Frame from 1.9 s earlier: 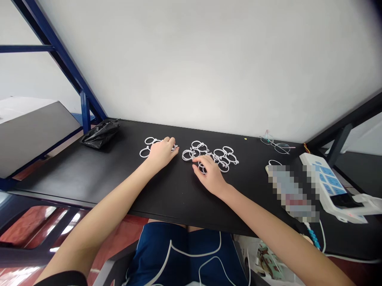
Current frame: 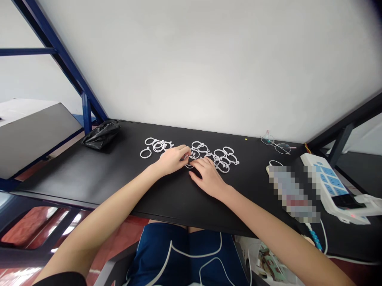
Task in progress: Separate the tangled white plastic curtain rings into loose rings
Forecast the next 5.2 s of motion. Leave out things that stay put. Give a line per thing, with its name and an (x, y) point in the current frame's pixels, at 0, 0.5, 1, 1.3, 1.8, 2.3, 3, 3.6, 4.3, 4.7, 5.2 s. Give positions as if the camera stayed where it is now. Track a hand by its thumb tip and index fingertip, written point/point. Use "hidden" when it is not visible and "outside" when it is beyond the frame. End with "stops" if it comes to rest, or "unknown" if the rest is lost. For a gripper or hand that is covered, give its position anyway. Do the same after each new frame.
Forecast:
white plastic curtain ring: (190, 163) (190, 162) (191, 157) (188, 156) (186, 159) (185, 156) (186, 160) stops
left hand: (186, 157)/(188, 157) (190, 155)/(192, 154) (188, 149)/(190, 148) (187, 148)/(188, 149) (190, 152)/(189, 156) (189, 151)/(190, 153) (193, 154)/(194, 157) (195, 157)/(196, 160) (197, 171)/(194, 162) (198, 166)/(191, 160) (197, 163)/(191, 160)
right hand: (191, 171)/(188, 167) (192, 171)/(189, 165) (192, 170)/(189, 166) (193, 169)/(190, 166) (195, 166)/(192, 161) (195, 167)/(192, 162) (196, 165)/(193, 160) (197, 165)/(194, 165) (195, 166)/(196, 169) (195, 166)/(195, 168) (197, 164)/(198, 171)

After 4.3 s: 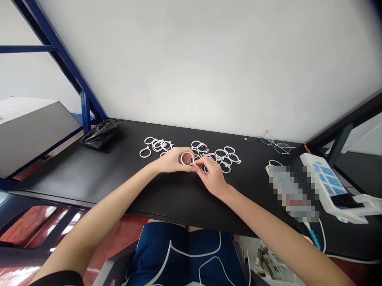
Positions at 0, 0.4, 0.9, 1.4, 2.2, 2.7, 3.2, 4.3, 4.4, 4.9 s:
white plastic curtain ring: (187, 158) (186, 160) (187, 159) (187, 159) (186, 160) (174, 152) (173, 154) (172, 155) hidden hidden
left hand: (197, 170)/(193, 162) (197, 166)/(190, 160) (196, 163)/(191, 159) (197, 165)/(191, 161) (196, 165)/(190, 159) (182, 155)/(176, 150) (179, 155)/(175, 150) (183, 146)/(177, 143) (186, 147)/(181, 144) (194, 163)/(199, 156)

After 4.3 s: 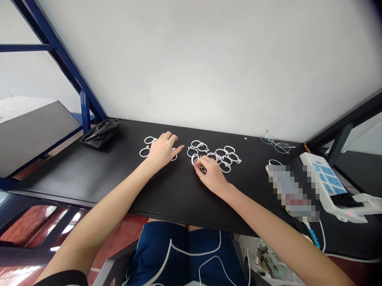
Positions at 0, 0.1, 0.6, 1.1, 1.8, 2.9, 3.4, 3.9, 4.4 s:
white plastic curtain ring: (196, 160) (196, 160) (196, 162) (193, 159) (189, 158) stops
left hand: (183, 146)/(177, 142) (186, 147)/(181, 143) (195, 162)/(199, 155) (199, 164)/(197, 157) (197, 157)/(196, 157) (195, 162)/(193, 158) stops

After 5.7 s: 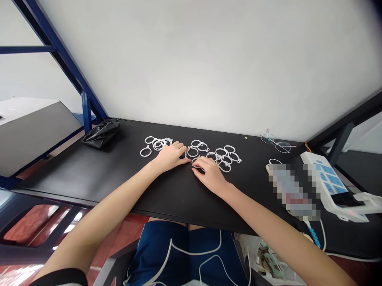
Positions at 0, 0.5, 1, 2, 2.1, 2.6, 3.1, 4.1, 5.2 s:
left hand: (190, 160)/(185, 154) (187, 156)/(183, 154) (183, 155)/(181, 155) (186, 153)/(183, 153) (186, 152)/(185, 152) (189, 165)/(191, 165) (189, 168)/(188, 168) (190, 165)/(186, 166) (189, 162)/(190, 162)

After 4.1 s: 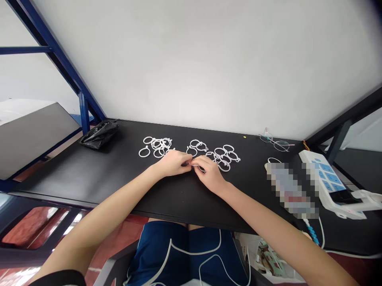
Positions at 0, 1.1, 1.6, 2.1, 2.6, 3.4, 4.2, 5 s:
left hand: (189, 165)/(185, 166) (188, 162)/(189, 161) (189, 160)/(187, 161) (189, 157)/(183, 162) (188, 154)/(183, 159) (196, 163)/(191, 152) (190, 157)/(190, 154) (191, 156)/(191, 157)
right hand: (196, 164)/(189, 166) (196, 163)/(189, 165) (199, 162)/(192, 160) (193, 165)/(189, 162) (195, 163)/(190, 162) (197, 162)/(194, 157) (195, 163)/(193, 167) (196, 166)/(195, 171)

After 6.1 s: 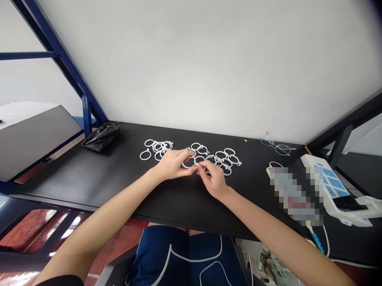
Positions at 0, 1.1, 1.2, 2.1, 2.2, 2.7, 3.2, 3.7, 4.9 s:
white plastic curtain ring: (189, 162) (176, 163) (176, 163) hidden hidden hidden hidden hidden hidden
white plastic curtain ring: (191, 153) (191, 157) (189, 158) (190, 158) (190, 158) (191, 152) (197, 159) stops
left hand: (196, 166)/(193, 157) (178, 151)/(175, 151) (178, 151)/(175, 152) (189, 160)/(191, 160) (189, 159)/(190, 160) (187, 156)/(189, 154) (193, 162)/(194, 161) (197, 167)/(198, 162) (195, 161)/(200, 159)
right hand: (199, 167)/(197, 169) (188, 176)/(189, 166) (189, 174)/(189, 167) (192, 171)/(189, 165) (192, 171)/(190, 164) (193, 170)/(189, 164) (200, 161)/(200, 156) (197, 166)/(198, 161) (199, 165)/(197, 160)

